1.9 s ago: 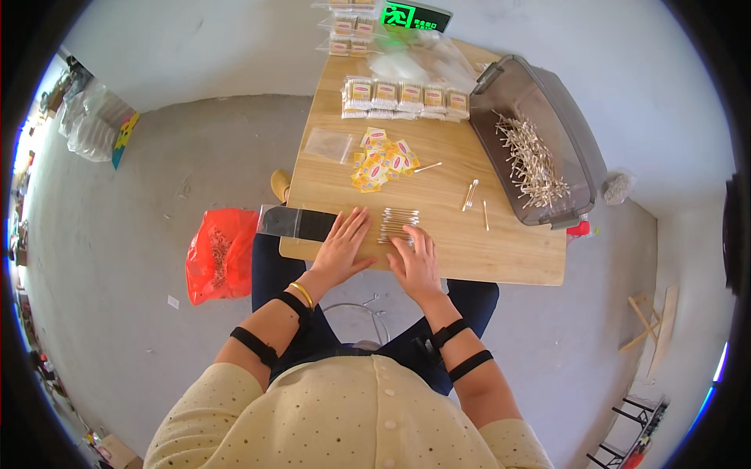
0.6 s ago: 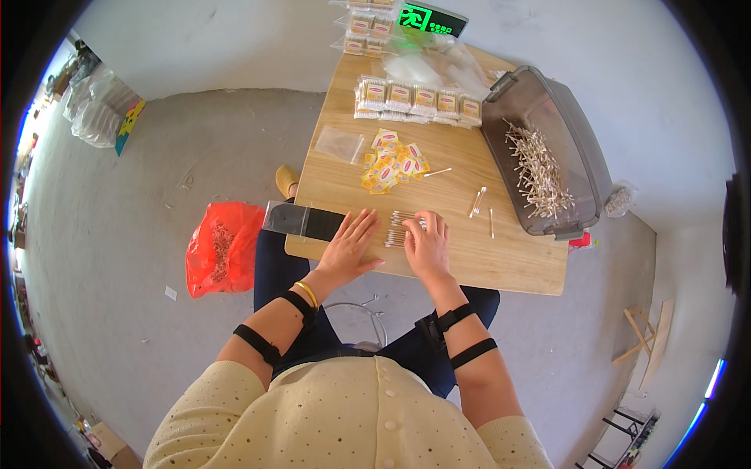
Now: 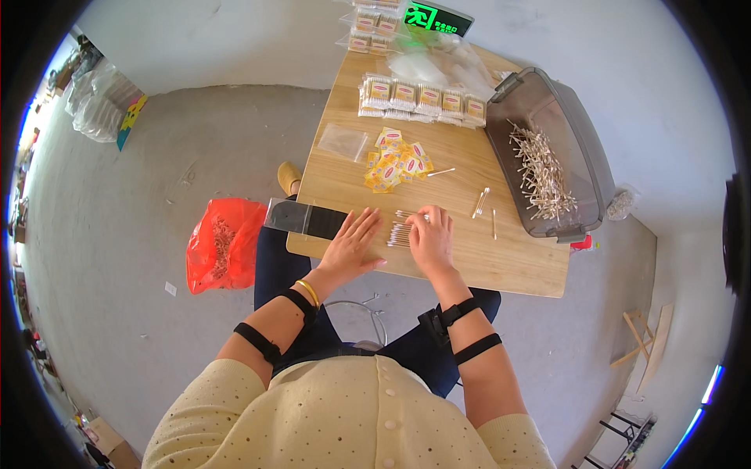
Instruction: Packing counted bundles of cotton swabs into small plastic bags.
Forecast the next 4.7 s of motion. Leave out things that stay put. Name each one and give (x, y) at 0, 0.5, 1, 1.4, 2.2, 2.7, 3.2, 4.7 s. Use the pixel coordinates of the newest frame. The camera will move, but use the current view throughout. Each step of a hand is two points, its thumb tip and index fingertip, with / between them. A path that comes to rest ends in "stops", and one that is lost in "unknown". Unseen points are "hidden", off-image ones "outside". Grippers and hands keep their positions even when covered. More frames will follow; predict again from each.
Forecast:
bundle of cotton swabs: (406, 233) (405, 235) (403, 236) (395, 236) (397, 231) (387, 231) hidden (388, 227)
yellow paper label: hidden hidden hidden hidden hidden (377, 164) (368, 165) (388, 225)
right hand: (415, 229)/(410, 222) (421, 222)/(414, 213) (399, 254)/(425, 220) (389, 256)/(414, 219) (386, 247)/(413, 216) (376, 248)/(406, 216) unknown

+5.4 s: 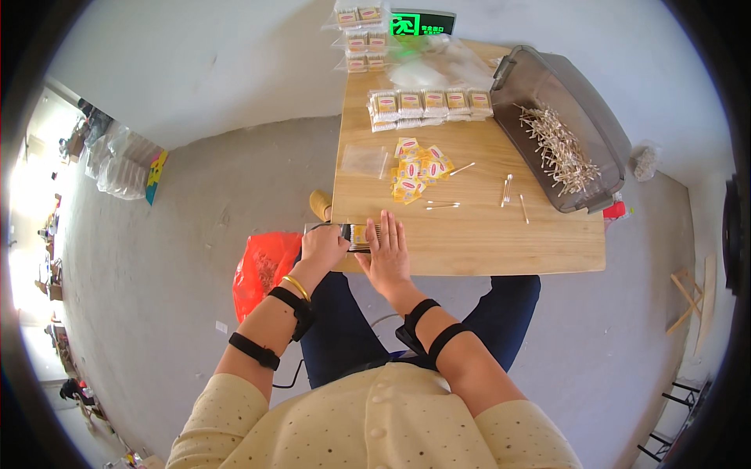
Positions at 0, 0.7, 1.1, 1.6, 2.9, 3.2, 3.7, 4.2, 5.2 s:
bundle of cotton swabs: (365, 238) (361, 238) (360, 237) (359, 236) (348, 238) (344, 239) (333, 237) stops
yellow paper label: (361, 234) (360, 234) (359, 233) (358, 233) (346, 236) (341, 235) (332, 236) stops
single cotton swab: (462, 169) (462, 169) (462, 169) (462, 169) (462, 169) (462, 169) (462, 169) (462, 169) (448, 219)
pair of cotton swabs: (442, 205) (442, 205) (442, 205) (442, 205) (442, 205) (442, 205) (442, 205) (436, 205) (437, 220)
left hand: (343, 241)/(334, 241) (344, 242)/(337, 238) (345, 242)/(336, 238) (347, 241)/(338, 235) (338, 240)/(320, 230) (341, 240)/(326, 232) (344, 233)/(323, 212) (447, 238)/(443, 204) (441, 258)/(446, 223)
right hand: (357, 254)/(371, 218) (357, 254)/(372, 218) (357, 254)/(372, 218) (355, 253)/(369, 218) (348, 261)/(368, 220) (341, 262)/(361, 220) (433, 229)/(444, 211) (495, 200)/(498, 195) (516, 229)/(523, 228)

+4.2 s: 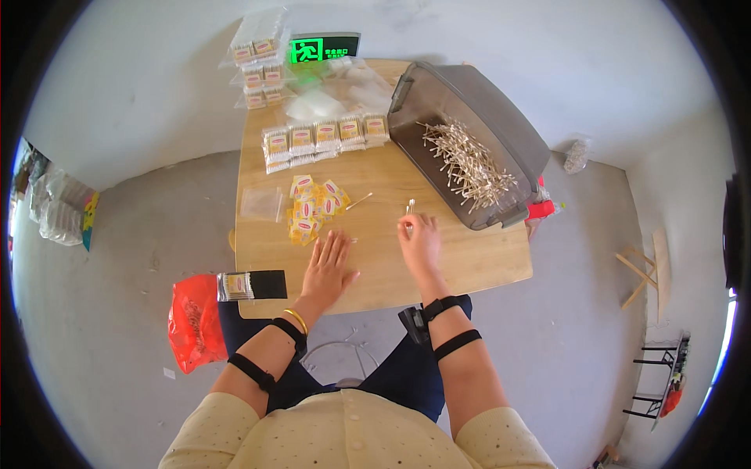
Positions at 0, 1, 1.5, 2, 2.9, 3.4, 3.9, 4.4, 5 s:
single cotton swab: (359, 200) (349, 256) hidden hidden hidden hidden hidden hidden hidden
single cotton swab: (429, 236) (426, 240) (364, 251) hidden hidden hidden hidden hidden hidden
few cotton swabs: (410, 210) (410, 210) (410, 210) (369, 229) hidden hidden hidden hidden hidden
pair of cotton swabs: (339, 240) (341, 256) (348, 259) (353, 258) hidden hidden hidden hidden hidden
left hand: (355, 271)/(347, 238) (351, 292)/(350, 258) (353, 296)/(353, 261) (361, 285)/(357, 249) (355, 290)/(353, 254) unknown
right hand: (403, 227)/(405, 221) (430, 251)/(437, 249) (386, 242)/(393, 236) (370, 232)/(373, 228) (382, 266)/(381, 260) (371, 247)/(372, 245) (381, 242)/(377, 240) (384, 256)/(379, 245) (355, 246)/(357, 228)

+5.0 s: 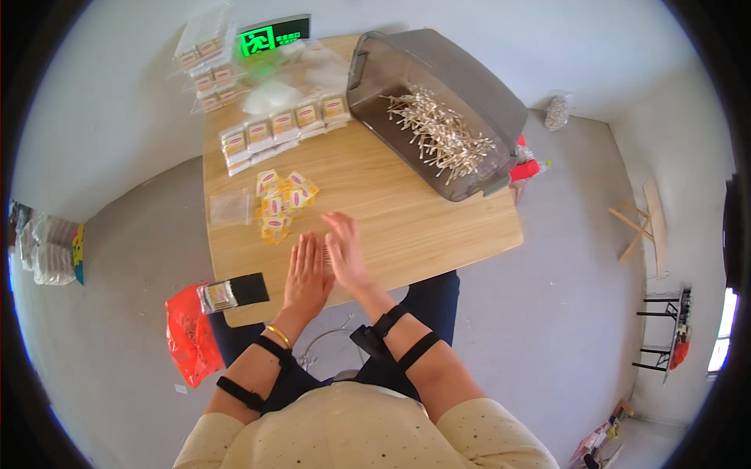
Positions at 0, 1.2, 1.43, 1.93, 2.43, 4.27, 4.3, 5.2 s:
bundle of cotton swabs: (325, 257) (326, 254) (329, 253) (329, 247) (330, 242) (322, 245) stops
small bunch of cotton swabs: hidden (379, 199) (329, 226) (321, 234) hidden hidden hidden hidden
single cotton swab: hidden (400, 189) (389, 206) stops
left hand: (332, 275)/(320, 240) (327, 272)/(320, 241) (331, 272)/(323, 241) (334, 273)/(323, 241) (342, 258)/(330, 218) (342, 274)/(329, 232) (343, 274)/(328, 232) (325, 264)/(304, 224)
right hand: (329, 235)/(329, 216) (382, 221)/(380, 211) (344, 243)/(340, 232) (336, 238)/(328, 223) (359, 247)/(355, 229) (361, 224)/(354, 217) (362, 224)/(354, 218) (341, 229)/(335, 215)

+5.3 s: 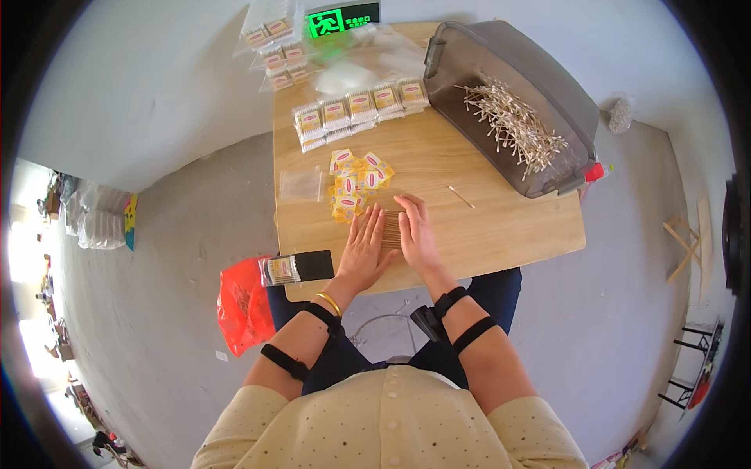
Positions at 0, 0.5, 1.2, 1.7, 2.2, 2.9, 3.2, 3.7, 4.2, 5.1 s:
left hand: (396, 250)/(380, 210) (401, 252)/(387, 213) (406, 249)/(396, 208) (409, 252)/(396, 210) (367, 257)/(363, 234) (372, 260)/(365, 230) (373, 260)/(368, 234) stops
right hand: (403, 214)/(399, 199) (403, 221)/(398, 202) (429, 240)/(429, 216) (430, 248)/(432, 224) (406, 269)/(399, 245) (396, 259)/(391, 240) (395, 252)/(390, 236) (397, 242)/(390, 231) (399, 237)/(392, 227) (403, 227)/(395, 222)

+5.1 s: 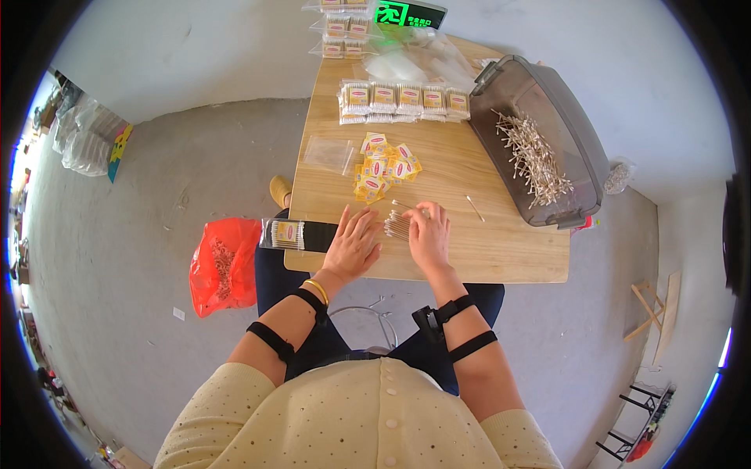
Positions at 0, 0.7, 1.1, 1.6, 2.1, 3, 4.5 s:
left hand: (380, 245)/(382, 224) (402, 250)/(404, 215) (388, 250)/(378, 208) unknown
right hand: (414, 222)/(408, 215) (424, 218)/(419, 209) (396, 257)/(424, 221) (380, 254)/(410, 218) (375, 249)/(409, 216) (373, 247)/(405, 213) unknown

